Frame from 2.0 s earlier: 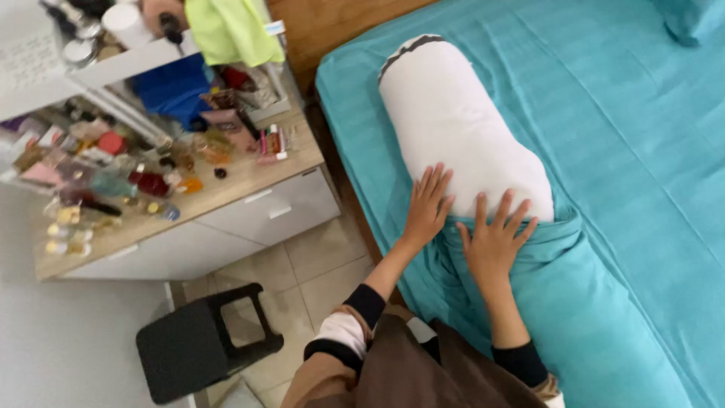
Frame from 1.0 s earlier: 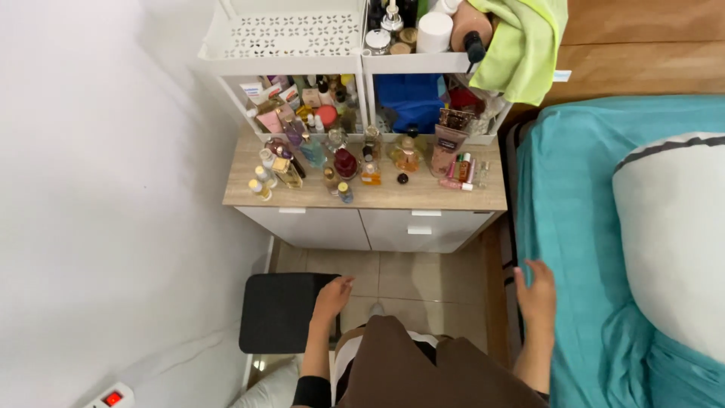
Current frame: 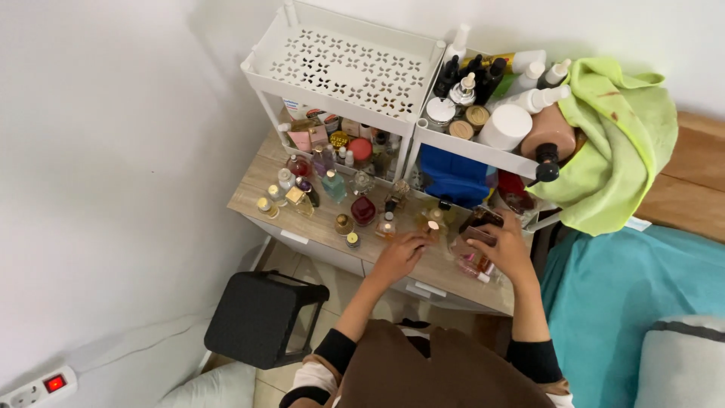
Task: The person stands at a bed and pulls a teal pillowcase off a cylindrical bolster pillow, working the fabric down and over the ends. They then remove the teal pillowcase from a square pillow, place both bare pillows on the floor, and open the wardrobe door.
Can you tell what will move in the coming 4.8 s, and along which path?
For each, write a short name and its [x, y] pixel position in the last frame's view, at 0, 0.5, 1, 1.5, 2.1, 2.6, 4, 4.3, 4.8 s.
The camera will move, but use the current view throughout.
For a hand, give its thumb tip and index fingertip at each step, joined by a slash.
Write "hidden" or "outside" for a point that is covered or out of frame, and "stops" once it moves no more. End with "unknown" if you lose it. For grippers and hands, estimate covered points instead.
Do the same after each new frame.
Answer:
pink cosmetic tube: [473, 240] [468, 240] [438, 261] [442, 261] [434, 248] [438, 259] stops
dark brown cosmetic tube: [484, 220] [480, 218] [477, 229] [454, 239] [462, 246] stops
beige patterned makeup pouch: [515, 195] [515, 195] [515, 195] [515, 195] [503, 206] [515, 216] [542, 282] [511, 234] [521, 237]
blue pouch: [455, 177] [455, 177] [455, 177] [455, 177] [455, 177] [455, 177] [447, 195] [456, 203] [489, 210]
left hand: [423, 249]/[428, 243] [472, 248]/[459, 225] [434, 271]/[424, 252] [438, 267]/[427, 248] [438, 259]/[418, 231] [442, 222]/[446, 209] [424, 205]/[434, 178] [438, 198]/[445, 185] [478, 215]/[496, 198]
right hand: [470, 242]/[479, 230] [481, 227]/[478, 216] [503, 240]/[492, 228] [468, 246]/[463, 236] [491, 212]/[528, 200] [512, 223]/[527, 210] [555, 309]/[577, 302] [514, 244]/[530, 234] [507, 249]/[538, 236]

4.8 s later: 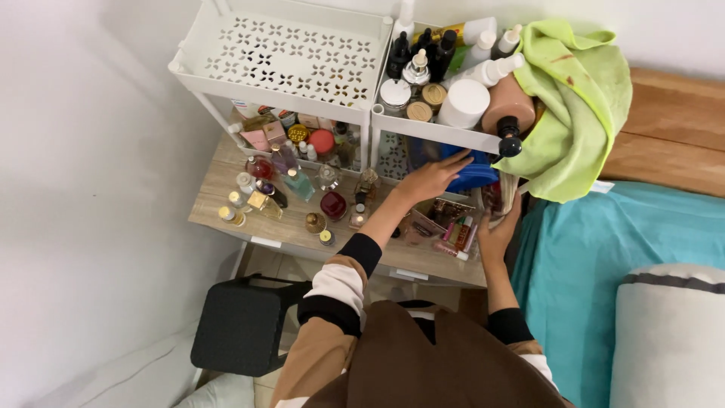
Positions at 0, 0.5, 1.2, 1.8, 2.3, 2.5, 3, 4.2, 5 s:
white bolster pillow: [674, 351] [674, 351] [674, 351] [674, 351] [674, 351] [674, 351] [674, 351] [674, 351] outside
pink cosmetic tube: [421, 227] [421, 227] [421, 227] [421, 227] [421, 227] [421, 227] [426, 215] [381, 157] [381, 157]
beige patterned makeup pouch: [502, 193] [492, 179] [480, 174] stops
blue pouch: [467, 170] [451, 172] [431, 159] stops
small gold perfume bottle: [315, 222] [315, 222] [315, 222] [326, 223] [315, 213] [314, 211] [316, 197] hidden hidden
small blue bottle with gold cap: [326, 237] [326, 237] [331, 238] [335, 239] [313, 229] [309, 227] [311, 197] [311, 197] hidden
left hand: [457, 177]/[472, 157] [423, 175]/[442, 159] [332, 227]/[329, 216] [351, 241]/[316, 214] [341, 236]/[311, 204] [340, 236]/[307, 204] [327, 238]/[301, 207] [447, 287]/[447, 279] [690, 365]/[667, 339]
right hand: [489, 207]/[518, 190] [486, 189]/[501, 172] [489, 209]/[495, 192] [418, 249]/[414, 245] [348, 270]/[352, 255] [364, 266]/[372, 252] [410, 222]/[445, 216] outside outside

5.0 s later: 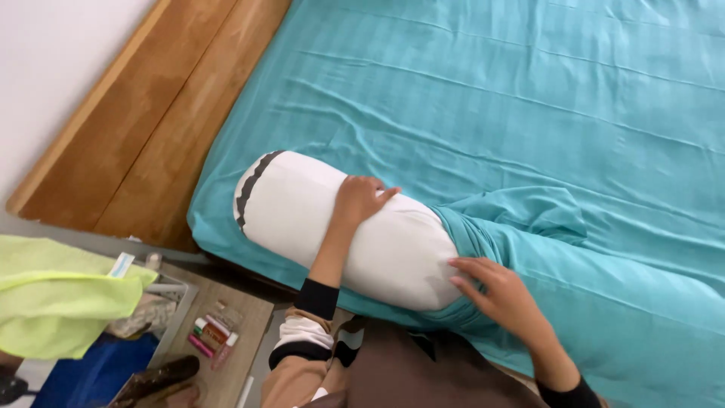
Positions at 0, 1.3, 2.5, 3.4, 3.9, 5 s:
white bolster pillow: [453, 263] [420, 200] [407, 235] [379, 193] [370, 198] [353, 195]
teal bolster pillowcase: [583, 312] [541, 263] [506, 299] [500, 258] [478, 270] [484, 237]
left hand: [399, 190]/[381, 194] [387, 142]/[378, 149] [401, 192]/[383, 188] [326, 144]/[320, 144] [362, 139]/[355, 160] [349, 166]/[338, 159]
right hand: [461, 278]/[460, 255] [400, 205]/[399, 188] [426, 233]/[412, 221] [424, 271]/[403, 253] [431, 197]/[437, 200] [445, 246]/[457, 234]

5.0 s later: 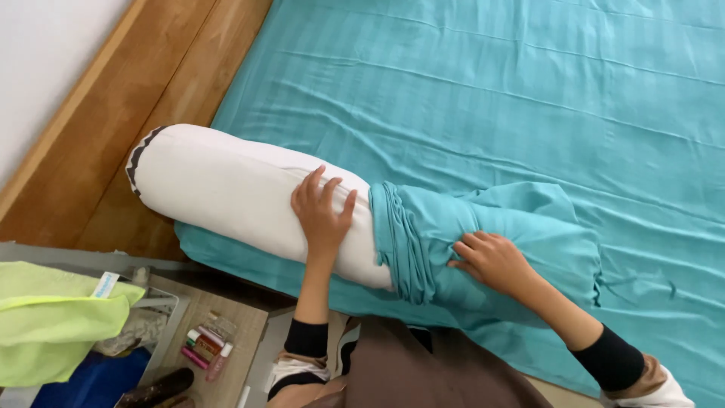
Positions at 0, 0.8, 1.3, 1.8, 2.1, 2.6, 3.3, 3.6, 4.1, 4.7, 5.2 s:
white bolster pillow: [357, 227] [357, 243] [358, 251] [353, 234] [342, 260] [336, 269] [324, 260] [327, 253] [316, 222] [356, 205] [351, 207]
teal bolster pillowcase: [487, 252] [489, 276] [488, 279] [482, 234] [468, 251] [464, 272] [456, 274] [470, 267] [496, 266] [483, 282] [479, 307]
left hand: [347, 190]/[335, 184] [319, 199]/[318, 214] [301, 223]/[301, 232] [280, 248]/[277, 248] [356, 218]/[344, 217] [351, 224]/[350, 239] [341, 205]/[339, 222] [345, 207]/[345, 223] [329, 186]/[328, 205] [353, 167]/[344, 179] [361, 174]/[358, 189]
right hand: [450, 265]/[461, 252] [408, 250]/[424, 242] [479, 242]/[476, 205] [461, 238]/[478, 234] [458, 297]/[473, 285] [384, 277]/[375, 258] [388, 260]/[362, 241] [397, 260]/[412, 253] [456, 295]/[472, 295] [432, 245]/[416, 210] [456, 288]/[466, 268]

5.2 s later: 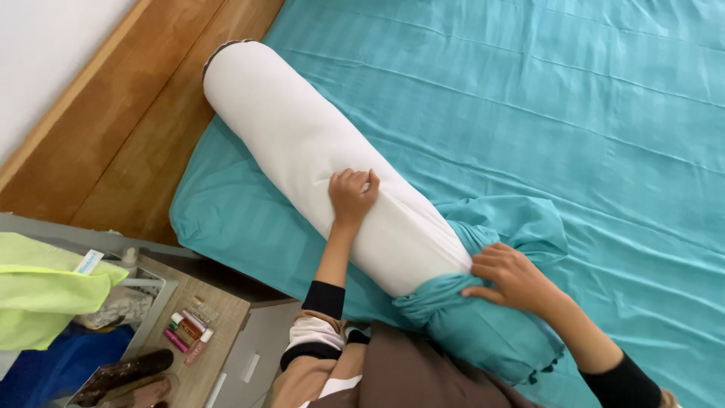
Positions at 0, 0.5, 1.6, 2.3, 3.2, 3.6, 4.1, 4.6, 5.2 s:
white bolster pillow: [362, 204] [353, 209] [348, 208] [343, 204] [331, 209] [334, 194] [330, 170] [323, 129] [340, 114]
teal bolster pillowcase: [487, 317] [475, 306] [501, 258] [508, 272] [515, 257] [515, 267] [513, 284] [661, 324] [571, 229]
crumpled teal pillowcase: [515, 223] [515, 223] [515, 223] [515, 223] [515, 223] [515, 223] [515, 223] [515, 223] [447, 220]
left hand: [375, 171]/[370, 186] [354, 192]/[348, 211] [381, 176]/[372, 189] [359, 204]/[356, 215] [409, 186]/[395, 203] [388, 148]/[380, 165] [359, 89]/[353, 114] [385, 53]/[375, 63] [412, 232]/[404, 202]
right hand: [464, 297]/[476, 276] [479, 258]/[489, 248] [423, 230]/[433, 227] [513, 228]/[517, 212] [448, 266]/[441, 231] [506, 264]/[514, 256] [543, 284]/[559, 276] outside [579, 216]/[623, 193]

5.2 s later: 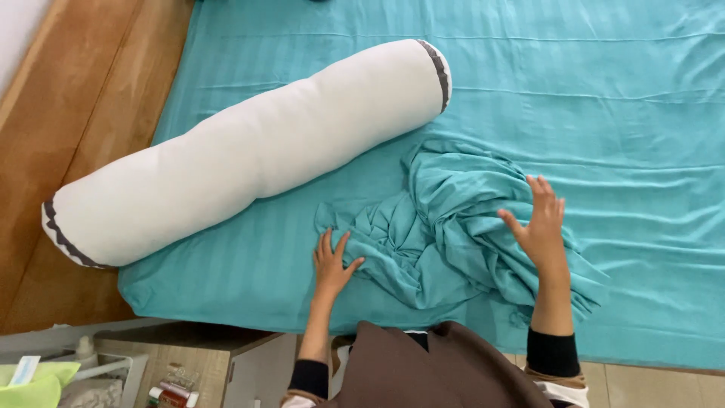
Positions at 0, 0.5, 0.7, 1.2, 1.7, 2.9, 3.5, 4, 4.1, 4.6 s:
white bolster pillow: [249, 153] [249, 153] [249, 153] [249, 153] [249, 153] [249, 153] [221, 170] [256, 169] [269, 165] [576, 246]
teal bolster pillowcase: [498, 221] [482, 241] [476, 247] [533, 224] [495, 207] stops
crumpled teal pillowcase: [385, 247] [420, 262] [431, 264] [508, 264] [480, 238] stops
left hand: [364, 262]/[348, 235] [419, 273]/[416, 257] [438, 294]/[440, 265] [285, 380]/[284, 367] outside [324, 331]/[323, 320] [255, 191]/[233, 173] [266, 151]/[245, 156] [270, 157]/[253, 163] [517, 288]/[490, 273]
right hand: [501, 208]/[529, 178] [437, 294]/[453, 250] [458, 269]/[456, 251] [511, 246]/[533, 219] [430, 288]/[439, 262] [415, 309]/[414, 299] [394, 261]/[393, 254] [402, 255]/[401, 249] [417, 255]/[417, 249] [562, 322]/[656, 317]

